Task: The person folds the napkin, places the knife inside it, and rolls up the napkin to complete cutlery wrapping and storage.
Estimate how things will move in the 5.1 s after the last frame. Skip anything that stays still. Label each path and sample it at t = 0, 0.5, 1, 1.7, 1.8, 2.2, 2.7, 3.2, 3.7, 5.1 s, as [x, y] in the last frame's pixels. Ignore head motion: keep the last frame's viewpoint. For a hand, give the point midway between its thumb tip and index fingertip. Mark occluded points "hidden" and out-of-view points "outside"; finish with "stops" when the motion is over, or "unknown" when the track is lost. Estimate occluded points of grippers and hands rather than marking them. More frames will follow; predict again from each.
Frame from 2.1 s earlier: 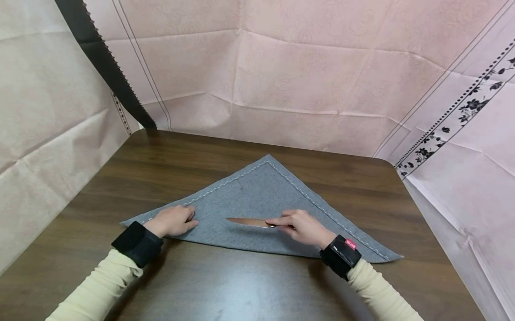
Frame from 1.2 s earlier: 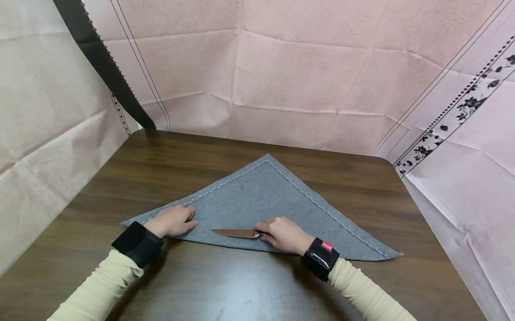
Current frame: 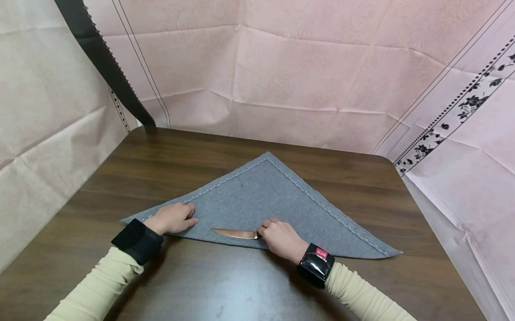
copper table knife: [254, 235] [255, 235] [255, 236] [292, 235] stops
left hand: [191, 220] [166, 217] [135, 223] [169, 211] [181, 211] [209, 212] [213, 209] [216, 211] [200, 216] [211, 228]
right hand: [261, 235] [261, 235] [258, 235] [251, 230] [251, 229] [233, 222] [211, 218] [214, 218] [220, 213] [289, 215]

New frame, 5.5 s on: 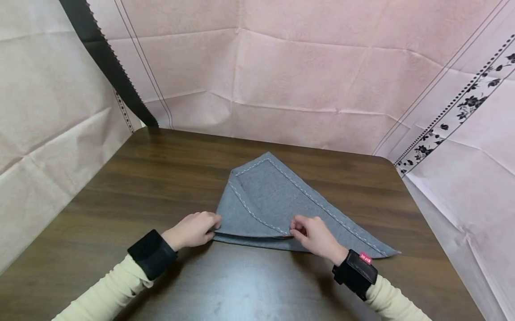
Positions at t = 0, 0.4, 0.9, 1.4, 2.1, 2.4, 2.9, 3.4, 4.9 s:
left hand: [212, 232] [212, 235] [217, 232] [234, 206] [237, 189] [240, 189] [276, 228] [279, 245] [365, 228]
right hand: [290, 231] [291, 242] [290, 246] [289, 247] [288, 246] [288, 246] [314, 246] [379, 265] [362, 238]

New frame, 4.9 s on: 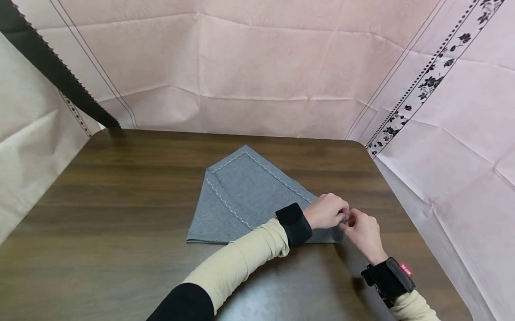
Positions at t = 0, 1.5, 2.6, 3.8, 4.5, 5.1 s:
left hand: [344, 214] [259, 192] [203, 205] [209, 239] [214, 236] [216, 236]
right hand: [342, 223] [306, 231] [286, 240] [275, 237] [267, 243] [262, 238]

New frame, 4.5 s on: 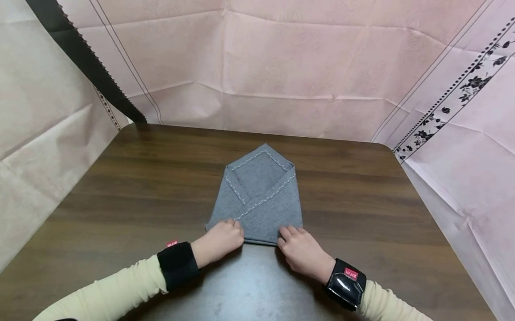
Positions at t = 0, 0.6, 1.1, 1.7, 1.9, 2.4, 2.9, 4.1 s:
left hand: [231, 235] [233, 235] [235, 235] [230, 227] [230, 222] [234, 214] [234, 212] [230, 218]
right hand: [284, 246] [279, 241] [281, 239] [284, 232] [284, 225] [283, 215] stops

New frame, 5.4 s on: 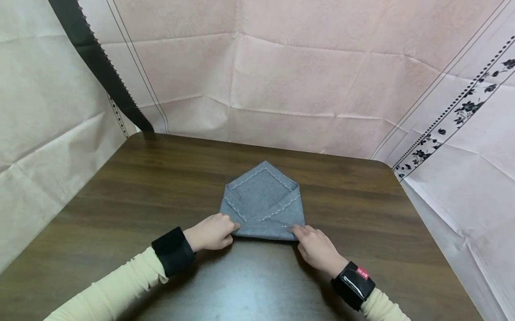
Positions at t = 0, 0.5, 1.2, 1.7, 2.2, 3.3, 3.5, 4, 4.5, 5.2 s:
left hand: [229, 236] [234, 225] [226, 214] [227, 220] [228, 223] [223, 215] [221, 209] [222, 206] [222, 206] [244, 218]
right hand: [294, 237] [298, 228] [302, 221] [301, 220] [300, 226] [304, 224] [304, 218] [304, 213] [303, 213] [296, 212]

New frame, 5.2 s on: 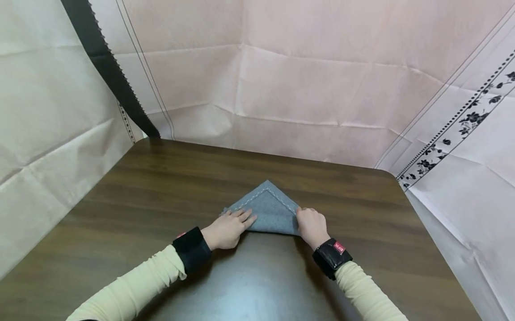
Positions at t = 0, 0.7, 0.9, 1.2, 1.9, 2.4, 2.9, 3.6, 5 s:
gray cloth napkin: [266, 213] [265, 211] [267, 215] [266, 220] [264, 221] [264, 221] [265, 225] [265, 224] hidden
left hand: [246, 224] [244, 220] [240, 220] [235, 223] [230, 214] [242, 226] [240, 226] [240, 212] unknown
right hand: [299, 219] [292, 227] [292, 229] [293, 229] [295, 220] [285, 228] [287, 232] [291, 218] unknown

